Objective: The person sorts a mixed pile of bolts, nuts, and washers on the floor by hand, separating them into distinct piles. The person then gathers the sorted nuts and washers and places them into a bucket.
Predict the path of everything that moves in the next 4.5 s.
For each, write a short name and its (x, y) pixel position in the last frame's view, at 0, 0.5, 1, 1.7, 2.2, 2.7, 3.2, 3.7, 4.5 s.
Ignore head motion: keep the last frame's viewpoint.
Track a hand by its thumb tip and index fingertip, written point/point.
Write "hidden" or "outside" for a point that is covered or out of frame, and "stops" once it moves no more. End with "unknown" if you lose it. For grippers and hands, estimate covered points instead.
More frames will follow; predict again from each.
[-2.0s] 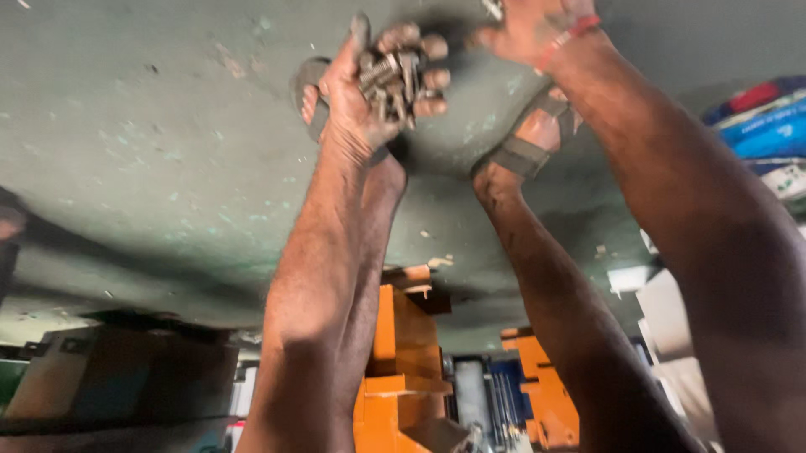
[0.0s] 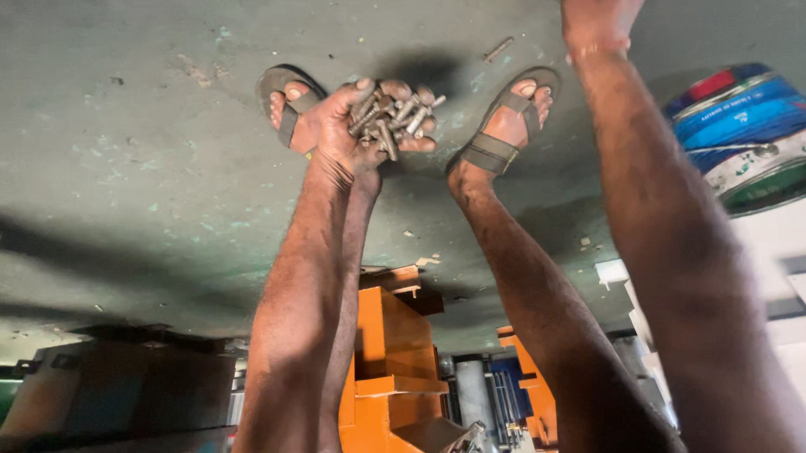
large handful of steel bolts: (390, 118) (386, 111) (388, 189) hidden hidden hidden hidden hidden hidden
left hand: (361, 82)/(402, 94) (351, 79)/(397, 82) (335, 148)/(401, 145) unknown

